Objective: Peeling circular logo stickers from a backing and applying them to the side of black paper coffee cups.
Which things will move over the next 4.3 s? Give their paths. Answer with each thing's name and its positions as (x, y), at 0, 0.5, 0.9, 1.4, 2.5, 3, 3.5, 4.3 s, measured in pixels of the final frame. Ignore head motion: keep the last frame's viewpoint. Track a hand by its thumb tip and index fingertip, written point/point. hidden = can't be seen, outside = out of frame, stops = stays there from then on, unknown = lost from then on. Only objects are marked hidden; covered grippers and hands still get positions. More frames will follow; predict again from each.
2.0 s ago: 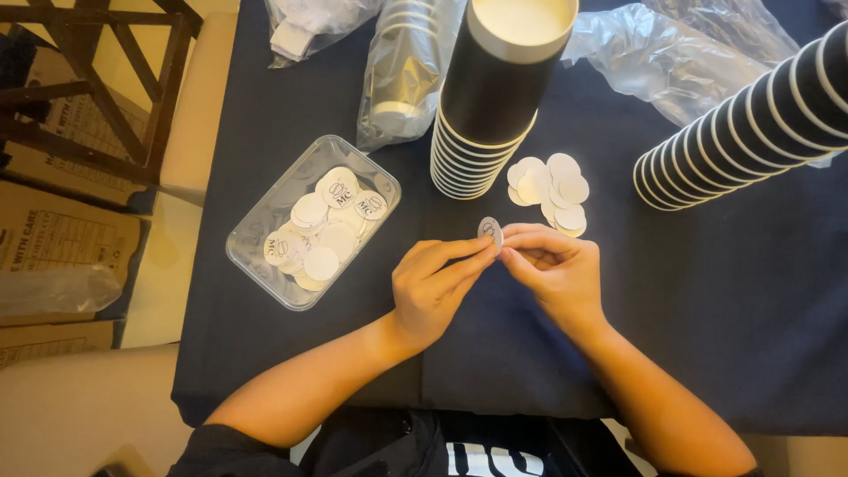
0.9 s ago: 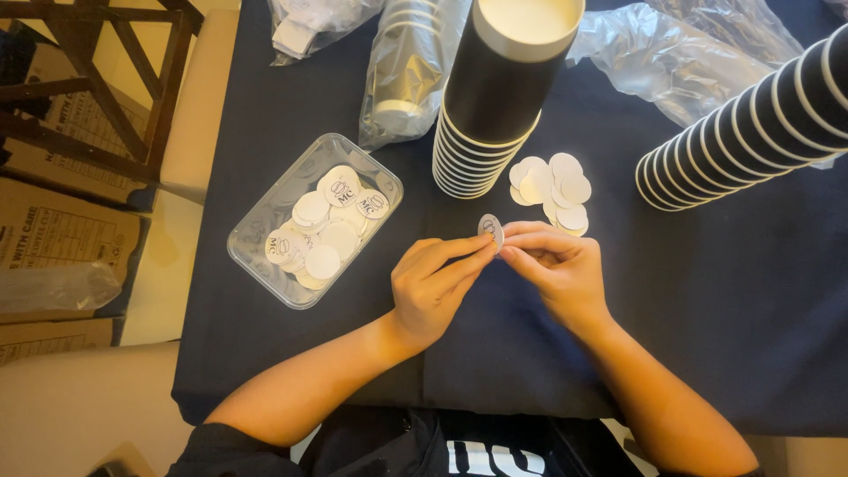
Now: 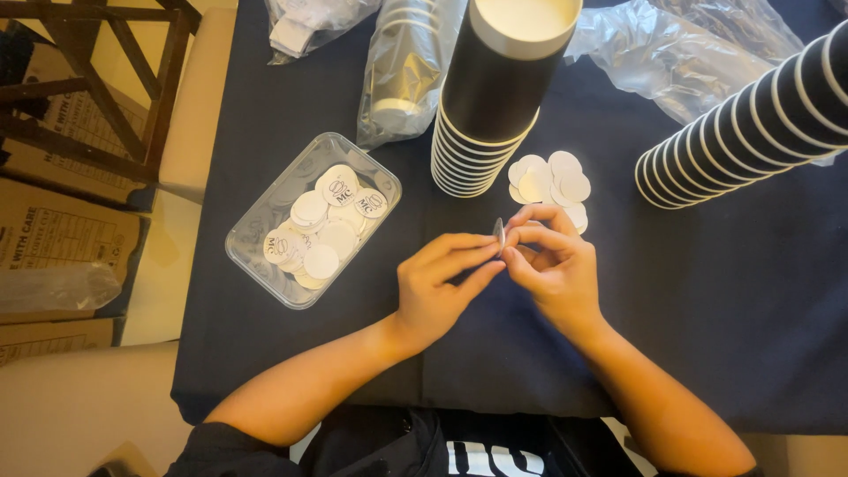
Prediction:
round MC logo sticker: (498, 236) (492, 236) (484, 236) (497, 242) hidden hidden (566, 183) (705, 149)
white round sticker backing: (504, 237) (499, 241) (564, 198) hidden hidden hidden hidden hidden
black paper cup: hidden hidden hidden hidden hidden hidden (538, 248) (586, 226)
black paper cup: (505, 64) (505, 64) (505, 64) (505, 64) (592, 80) (551, 197) (500, 254) (498, 253)
stack of plain black paper cups: (477, 147) (477, 147) (477, 147) (477, 147) (501, 167) (462, 158) stops
left hand: (502, 261)/(499, 248) (485, 243)/(483, 239) (473, 240)/(470, 246) (526, 289)/(517, 279) (519, 224)/(461, 96) (536, 213)/(576, 210) (506, 276)/(496, 211) (515, 290)/(485, 215)
right hand: (504, 247)/(508, 247) (513, 242)/(515, 242) (569, 197)/(568, 187) (512, 242)/(513, 238) (507, 161)/outside (541, 238)/(617, 106) (542, 224)/(589, 192) (662, 183)/(717, 164)

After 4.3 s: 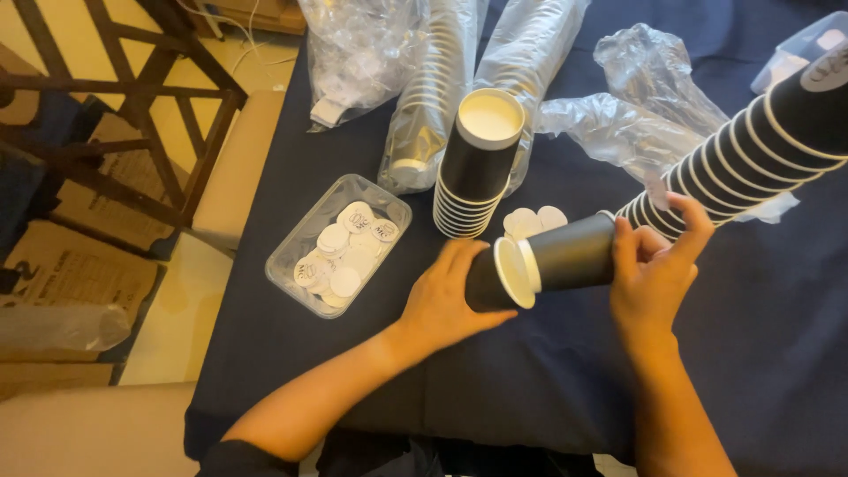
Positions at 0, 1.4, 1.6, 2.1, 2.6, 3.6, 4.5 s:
round MC logo sticker: (656, 192) hidden hidden (596, 221) (592, 262) (571, 264) (581, 279)
black paper cup: (570, 256) (563, 248) (563, 253) (546, 235) (562, 242) (562, 243) (570, 259)
black paper cup: (497, 276) (449, 234) stops
left hand: (512, 315)/(485, 247) (546, 255)/(561, 213) (543, 266)/(561, 216) (523, 229)/(548, 198) (535, 235)/(562, 215) (546, 243)/(564, 216) (555, 266)/(556, 215)
right hand: (627, 220)/(666, 204) (627, 225)/(628, 225) (595, 225)/(621, 212) (608, 221)/(612, 230) (612, 267)/(606, 260) (589, 263)/(594, 268) (609, 252)/(626, 207)

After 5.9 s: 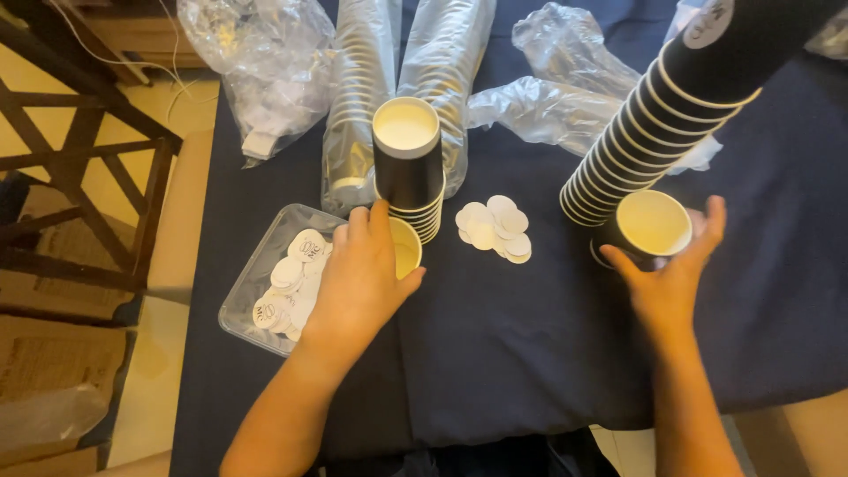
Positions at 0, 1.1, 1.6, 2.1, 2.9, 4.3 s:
black paper cup: (396, 252) (423, 265) (439, 275) (443, 274) (410, 265) (410, 265)
pile of white round backings: (494, 227) (487, 222) (487, 221) (480, 222) (476, 247) (482, 226)
left hand: (420, 272)/(383, 207) (456, 297)/(403, 230) (459, 306)/(416, 234) (468, 308)/(427, 242) (452, 301)/(421, 283) (331, 257)/(330, 246)
right hand: (606, 249)/(716, 201) (509, 246)/(504, 228) (498, 251)/(495, 239) (492, 265)/(486, 238) (483, 253)/(488, 241) (480, 243)/(469, 218)

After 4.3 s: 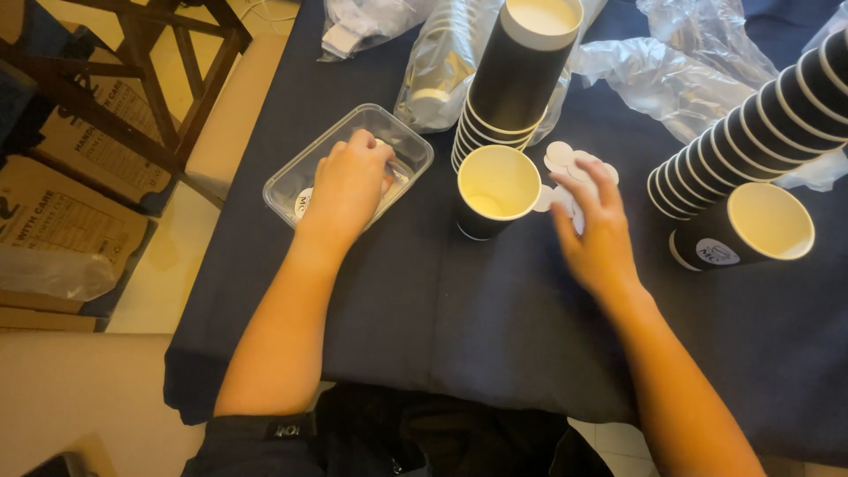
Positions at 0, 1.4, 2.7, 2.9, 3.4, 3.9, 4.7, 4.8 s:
pile of white round backings: (572, 179) (603, 171) stops
round MC logo sticker: hidden (528, 246) (535, 235) (529, 231) (519, 229) stops
left hand: (386, 180)/(388, 167) (534, 254)/(524, 264) (519, 239)/(517, 227) (516, 232)/(508, 215) (531, 238)/(535, 222) (530, 244)/(537, 230) stops
right hand: (556, 204)/(554, 172) (536, 265)/(529, 227) (539, 248)/(543, 223) (540, 233)/(543, 216) (532, 240)/(534, 233) (534, 249)/(534, 241) stops

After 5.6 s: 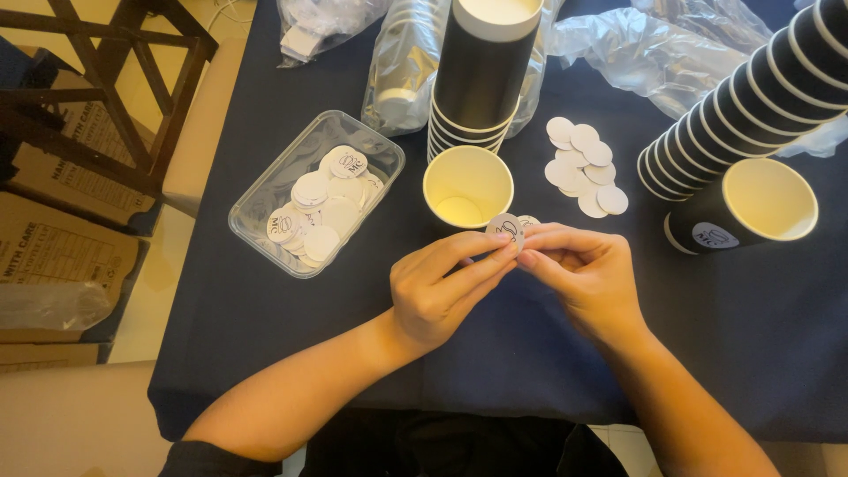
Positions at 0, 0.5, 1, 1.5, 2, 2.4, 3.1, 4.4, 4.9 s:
black paper cup: (468, 191) (468, 191) (468, 191) (468, 191) (468, 191) (468, 191) (468, 191) (474, 209) (508, 224)
round MC logo sticker: (505, 231) (504, 231) (505, 232) (519, 239) (513, 232) (513, 232) (507, 241) (532, 239) (522, 238)
white round sticker backing: hidden hidden hidden hidden hidden (518, 232) (586, 180) hidden hidden
left hand: (508, 251)/(517, 241) (508, 253)/(517, 243) (507, 252)/(516, 243) (521, 263)/(516, 249) (511, 251)/(507, 245) (512, 246)/(511, 244) (502, 245)/(493, 247) (507, 223)/(470, 182) (487, 205)/(500, 187)
right hand: (516, 256)/(520, 246) (519, 254)/(520, 246) (520, 254)/(522, 247) (519, 262)/(524, 260) (518, 263)/(523, 251) (515, 261)/(522, 253) (605, 181)/(613, 172) (553, 223)/(544, 235) (554, 230)/(548, 242)

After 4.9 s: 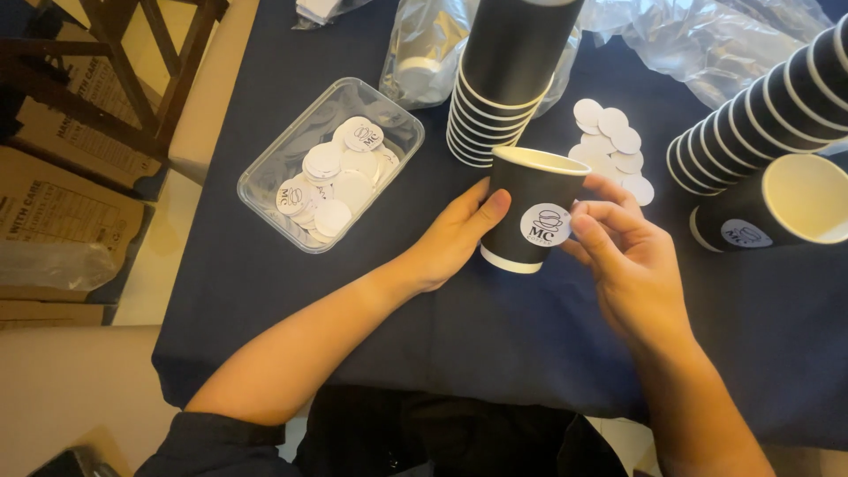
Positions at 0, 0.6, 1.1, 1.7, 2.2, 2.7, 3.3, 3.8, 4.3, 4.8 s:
black paper cup: (531, 209) (536, 212) (546, 225) (541, 226) outside outside (832, 205) stops
black paper cup: (519, 45) (519, 45) (519, 45) (519, 45) (519, 45) (519, 45) (519, 45) (645, 171) (696, 129) (549, 209)
stack of plain black paper cups: (493, 114) (493, 114) (493, 114) (493, 114) (493, 114) (493, 114) (503, 114) (529, 147) (524, 86) (524, 86)
round MC logo sticker: (545, 225) (545, 227) (550, 236) (539, 238) outside hidden hidden hidden hidden hidden
left hand: (511, 188)/(523, 170) (510, 195)/(530, 168) (504, 207)/(539, 184) (506, 226)/(531, 171) (503, 213)/(513, 176) (413, 149)/(402, 121) (550, 117)/(477, 37) (552, 206)/(554, 88) (564, 240)/(518, 113) (555, 249)/(528, 150)
right hand: (580, 218)/(571, 230) (569, 218)/(575, 220) (590, 227)/(615, 156) (565, 250)/(606, 162) outside unknown

